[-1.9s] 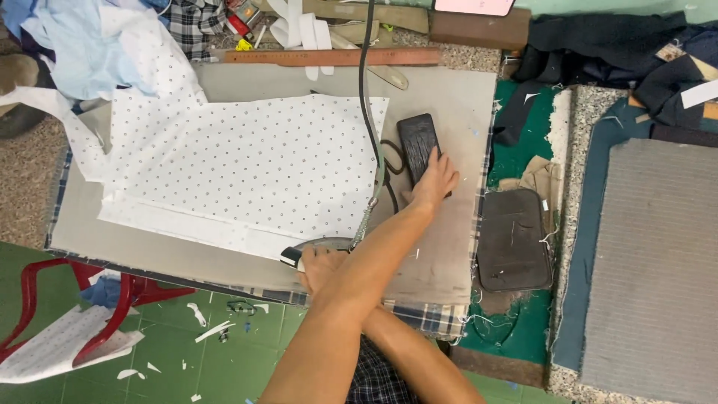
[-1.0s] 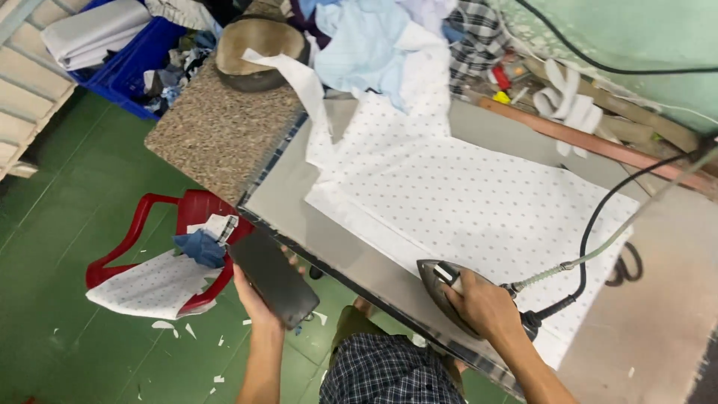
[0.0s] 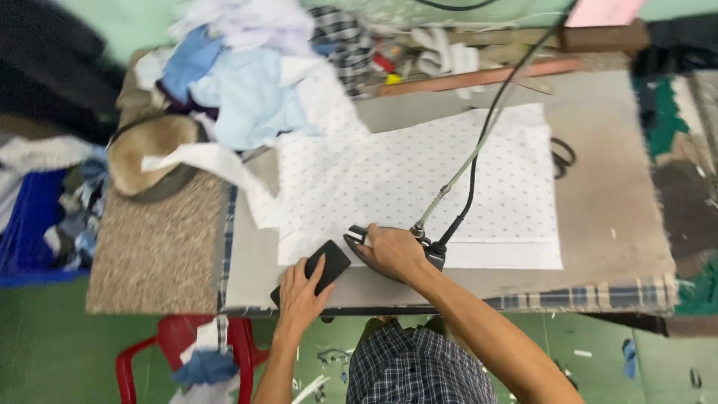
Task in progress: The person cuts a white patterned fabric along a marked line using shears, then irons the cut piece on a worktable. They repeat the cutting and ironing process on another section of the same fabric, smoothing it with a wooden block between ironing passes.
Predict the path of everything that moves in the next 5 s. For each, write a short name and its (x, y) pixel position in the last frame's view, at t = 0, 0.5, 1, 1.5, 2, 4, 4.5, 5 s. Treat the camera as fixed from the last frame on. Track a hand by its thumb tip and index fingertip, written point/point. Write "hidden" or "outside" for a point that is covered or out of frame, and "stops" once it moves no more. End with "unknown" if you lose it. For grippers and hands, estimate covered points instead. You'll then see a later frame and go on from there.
steam iron: (390, 249) (546, 249) (666, 236) (690, 198) (681, 181) stops
dark wooden block: (312, 274) (482, 252) (605, 237) (630, 164) stops
tailor's shears: (560, 157) (560, 157) (560, 157) (560, 157) (556, 146) (625, 215) (602, 232) (592, 234)
left hand: (333, 283)/(325, 255) (488, 273)/(500, 245) (609, 258)/(599, 231) (617, 229)/(601, 203) (547, 260)/(511, 246) (578, 267)/(537, 264) (574, 266)/(537, 264) (572, 266)/(536, 264)
right hand: (360, 249)/(377, 243) (559, 224)/(575, 231) (700, 209)/(715, 218) outside (556, 167)/(547, 144) (685, 226)/(665, 219) (645, 238)/(635, 249) (634, 241)/(627, 249)

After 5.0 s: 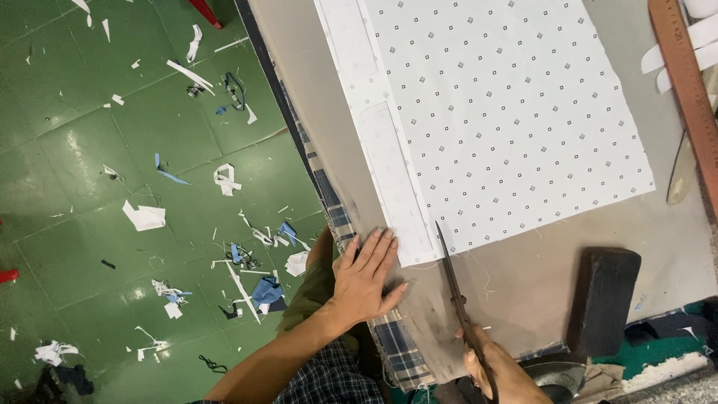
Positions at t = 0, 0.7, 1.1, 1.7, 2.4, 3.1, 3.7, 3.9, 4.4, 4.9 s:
tailor's shears: (459, 301) (460, 301) (454, 284) (452, 280) (443, 251) (432, 218) (425, 187) (421, 176) (419, 164) (413, 147)
left hand: (409, 282)/(398, 240) (410, 282)/(397, 239) (409, 282)/(397, 240) (407, 285)/(394, 238) (396, 239)/(383, 193) (388, 216)/(377, 169) (378, 177)/(363, 128) stops
right hand: (465, 344)/(452, 339) (463, 344)/(456, 346) (461, 329)/(452, 325) (458, 324)/(449, 321) (445, 296)/(438, 303) (435, 268)/(427, 264) (435, 235)/(430, 247) (427, 221)/(425, 246) (426, 213)/(424, 228) (422, 194)/(421, 215)

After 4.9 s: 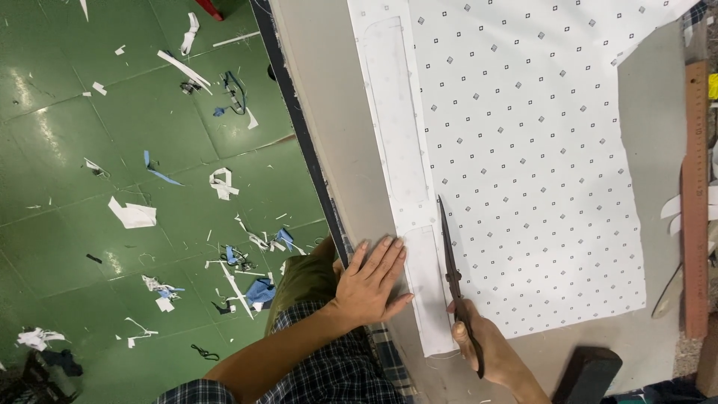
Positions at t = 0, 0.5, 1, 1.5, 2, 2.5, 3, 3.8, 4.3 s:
tailor's shears: (453, 276) (453, 269) (450, 250) (444, 226) (439, 227) (439, 196) (437, 192) (431, 137) (424, 108)
left hand: (416, 296)/(406, 250) (416, 294)/(406, 250) (414, 293)/(405, 248) (413, 291)/(404, 248) (412, 300)/(401, 255) (398, 178)/(386, 111) (399, 160)/(384, 100) (394, 151)/(383, 97) (389, 150)/(379, 97)
right hand: (458, 324)/(447, 319) (457, 316)/(445, 309) (449, 295)/(444, 296) (446, 271)/(437, 269) (438, 272)/(429, 273) (442, 239)/(431, 244) (437, 234)/(428, 237) (430, 174)/(424, 192) (421, 145)/(417, 165)

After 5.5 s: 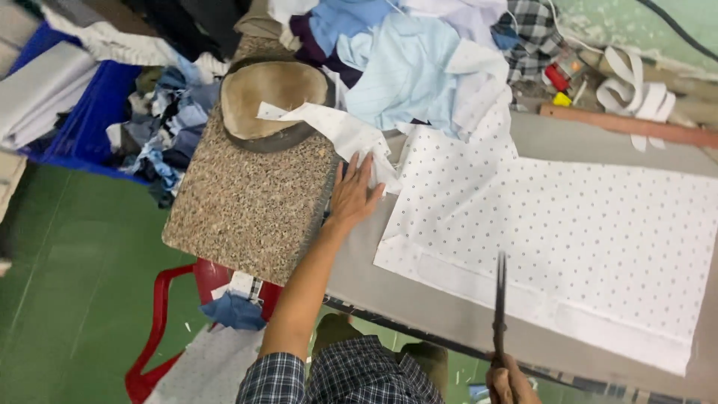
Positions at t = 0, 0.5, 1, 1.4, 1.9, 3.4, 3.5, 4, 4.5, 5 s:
tailor's shears: (499, 327) (395, 339) (389, 314) (389, 316) (396, 329) (539, 366) (542, 367) outside outside outside
left hand: (382, 183)/(369, 153) (381, 284)/(382, 247) (378, 285)/(377, 251) (378, 287)/(378, 252) (379, 289)/(379, 255) (486, 328)/(484, 290) (486, 328)/(485, 291) (507, 338)/(504, 298) (596, 377)/(600, 336) (618, 380)/(621, 337)
right hand: (502, 361)/(483, 364) (393, 375)/(379, 362) (377, 342)/(363, 345) (379, 340)/(367, 357) (389, 357)/(381, 366) (532, 399)/(514, 401) (535, 403)/outside outside outside outside

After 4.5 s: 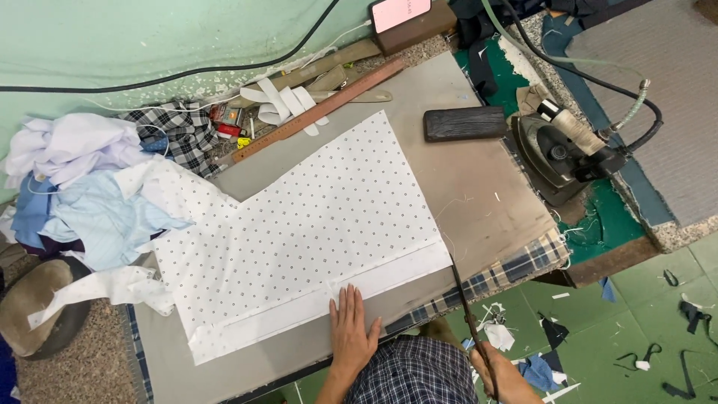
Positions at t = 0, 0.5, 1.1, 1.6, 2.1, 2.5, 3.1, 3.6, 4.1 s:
tailor's shears: (469, 319) (471, 306) (469, 299) (467, 296) (492, 295) (480, 282) (451, 270) (475, 269) (428, 215)
white fabric strip: (397, 270) (397, 270) (397, 270) (397, 270) (403, 271) (397, 274) (309, 317) (268, 172) (269, 154)
white fabric strip: (280, 316) (280, 316) (280, 316) (280, 316) (280, 316) (280, 316) (262, 340) (229, 160) (250, 175)
left hand: (381, 319)/(357, 289) (395, 308)/(375, 277) (395, 307)/(375, 276) (394, 308)/(375, 277) (389, 291)/(374, 266) (388, 293)/(382, 288) (298, 343)/(288, 331) (227, 182)/(226, 176) (319, 299)/(290, 285)
right hand: (471, 347)/(466, 353) (482, 338)/(469, 344) (477, 331)/(467, 335) (472, 327)/(468, 333) (492, 321)/(482, 330) (484, 306)/(477, 314) (457, 295)/(451, 300) (478, 293)/(469, 294) (440, 248)/(446, 239)

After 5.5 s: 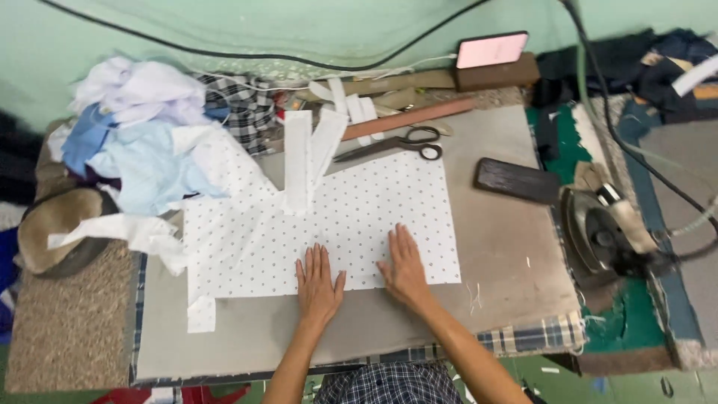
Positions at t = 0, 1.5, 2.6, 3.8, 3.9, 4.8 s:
white patterned fabric: (325, 236) (325, 236) outside (378, 305) (371, 308) (353, 311)
left hand: (344, 272)/(324, 250) (235, 328)/(231, 316) outside (293, 363)/(275, 332) (290, 363)/(273, 334) (272, 331)/(248, 306)
right hand: (381, 258)/(394, 229) (417, 291)/(429, 270) (512, 375)/(540, 397) (460, 368)/(481, 334) unknown

